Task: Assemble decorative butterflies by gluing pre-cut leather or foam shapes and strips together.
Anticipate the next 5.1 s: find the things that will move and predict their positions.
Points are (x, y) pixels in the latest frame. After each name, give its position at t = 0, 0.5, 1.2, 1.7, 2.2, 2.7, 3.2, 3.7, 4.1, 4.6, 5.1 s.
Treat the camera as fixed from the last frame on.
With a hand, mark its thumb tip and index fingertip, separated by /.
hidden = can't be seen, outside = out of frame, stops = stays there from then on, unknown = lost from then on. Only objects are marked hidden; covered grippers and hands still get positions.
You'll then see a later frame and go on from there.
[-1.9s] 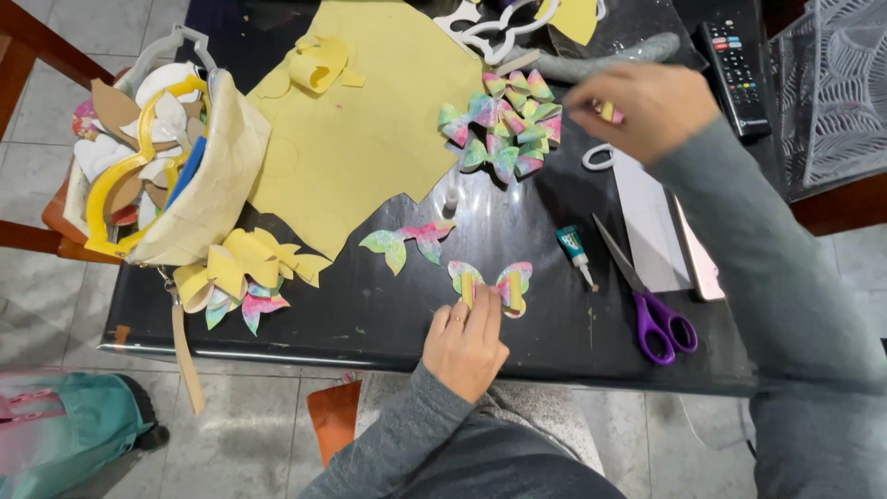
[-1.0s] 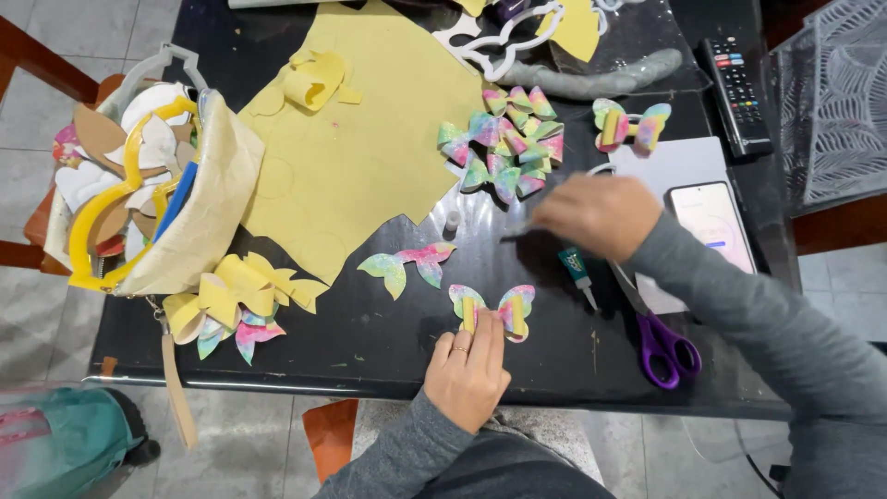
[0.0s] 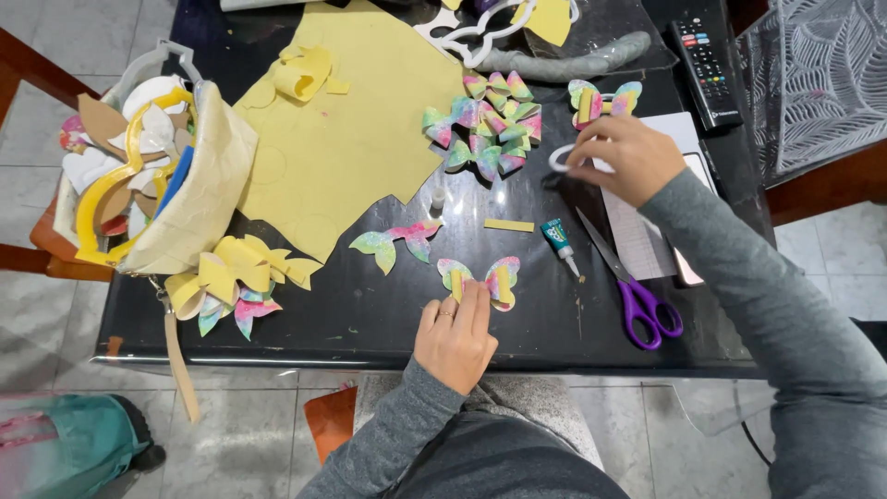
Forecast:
white elastic hair tie: (565, 158) (500, 205) stops
left hand: (475, 322)/(484, 285) (477, 319)/(485, 283) (469, 324)/(481, 286) (489, 324)/(486, 283) (487, 324)/(487, 281) (485, 324)/(486, 285) (501, 340)/(485, 293) (524, 341)/(482, 312) (531, 343)/(477, 301) stops
right hand: (571, 167)/(580, 162) (535, 199)/(539, 186) (580, 224)/(574, 214) (576, 224)/(571, 218) (572, 226)/(566, 216) (492, 302)/(481, 279) (493, 342)/(488, 295) (502, 340)/(492, 285) (496, 338)/(485, 281) (497, 330)/(475, 278) (493, 323)/(474, 280)

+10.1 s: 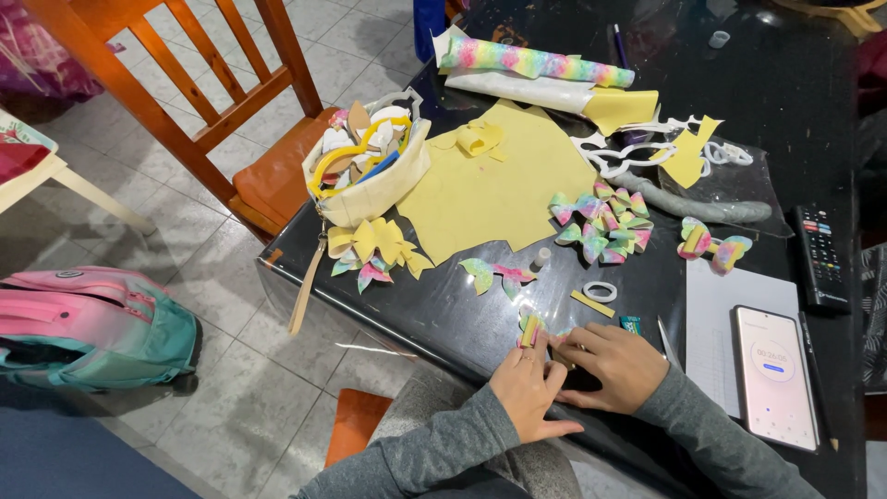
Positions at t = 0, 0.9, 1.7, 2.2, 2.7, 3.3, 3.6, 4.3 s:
right hand: (557, 392)/(552, 348) (555, 393)/(554, 351) (555, 394)/(548, 346) (556, 394)/(554, 354) (556, 395)/(551, 349) (557, 398)/(557, 359) (560, 402)/(555, 358) (569, 410)/(575, 372)

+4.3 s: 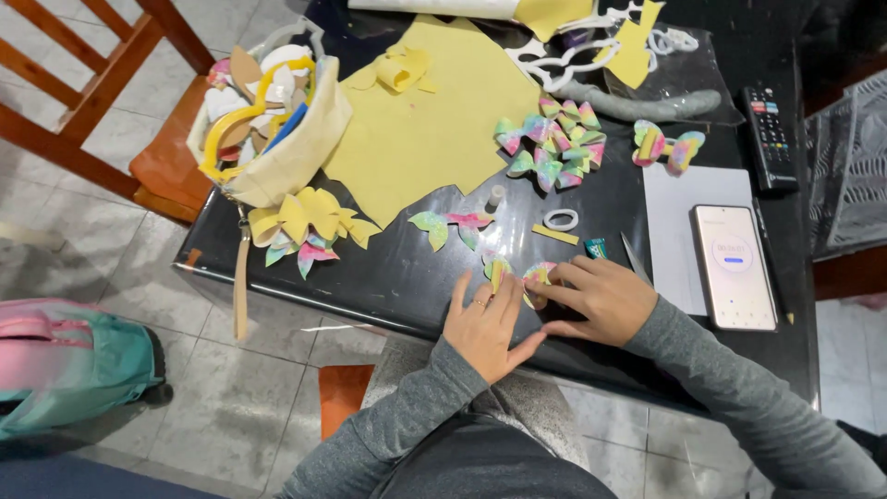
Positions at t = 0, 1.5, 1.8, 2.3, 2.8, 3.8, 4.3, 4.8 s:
rainbow butterfly bow with white back: (518, 280) (540, 291) (545, 293) (535, 279) (537, 308) stops
teal glue tube: (596, 249) (596, 249) (596, 249) (596, 249) (596, 249) (626, 260) (595, 270) (588, 269)
left hand: (546, 334)/(520, 283) (529, 309)/(532, 272) (544, 292)/(537, 289) (544, 272)/(541, 261) (494, 297)/(478, 255) (590, 398)/(555, 304) stops
right hand: (537, 328)/(537, 290) (553, 311)/(574, 266) (556, 307)/(574, 267) (544, 306)/(555, 284) (554, 313)/(565, 281) (640, 280)/(654, 267) (604, 290)/(609, 281) (590, 293)/(588, 287)

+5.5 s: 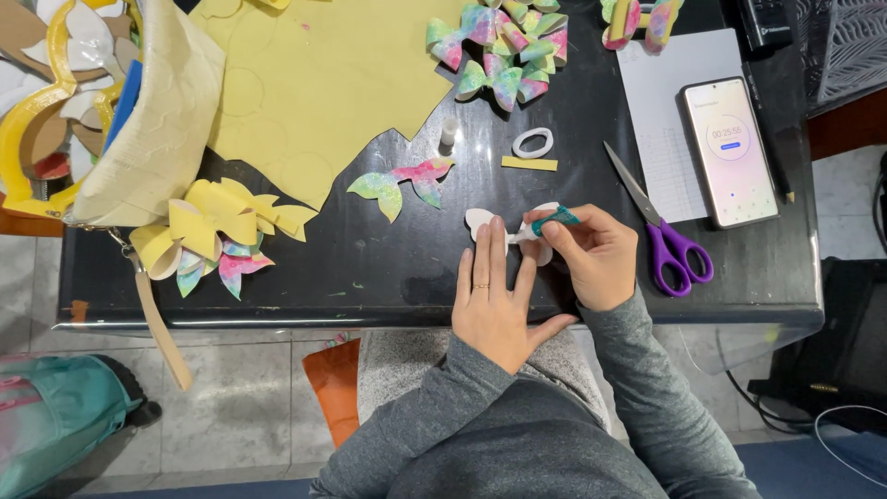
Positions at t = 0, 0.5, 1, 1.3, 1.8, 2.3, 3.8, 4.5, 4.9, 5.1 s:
white elastic hair tie: (532, 143) (532, 143) (532, 143) (532, 143) (532, 143) (532, 143) (550, 193) (536, 221) (517, 229) (514, 232)
teal glue tube: (549, 222) (547, 217) (546, 217) (548, 218) (554, 218) (558, 220) (618, 154) stops
left hand: (579, 315)/(534, 241) (578, 314)/(533, 238) (577, 314)/(534, 238) (576, 313)/(533, 241) (577, 312)/(538, 235) (578, 311)/(543, 238) (545, 188)/(537, 183) (518, 211)/(528, 204) (504, 232)/(502, 230) (497, 235)/(493, 237)
right hand: (538, 221)/(542, 219) (535, 219)/(540, 217) (537, 221)/(543, 220) (537, 222)/(543, 219) (540, 220)/(546, 218) (544, 221)/(551, 220) (548, 224)/(570, 166) (540, 261)/(565, 208) (536, 245)/(559, 211) (532, 243)/(542, 216)

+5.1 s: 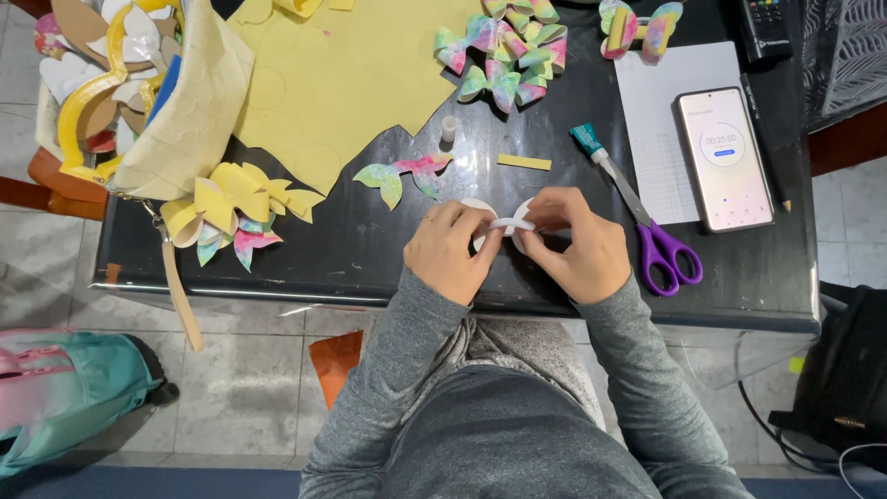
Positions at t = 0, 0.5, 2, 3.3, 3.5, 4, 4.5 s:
left hand: (494, 223)/(490, 225) (493, 220)/(487, 226) (505, 264)/(503, 217) (497, 262)/(496, 220) stops
right hand: (526, 231)/(535, 204) (523, 231)/(527, 213) (514, 230)/(521, 203) (517, 254)/(507, 221) (516, 257)/(510, 223) stops

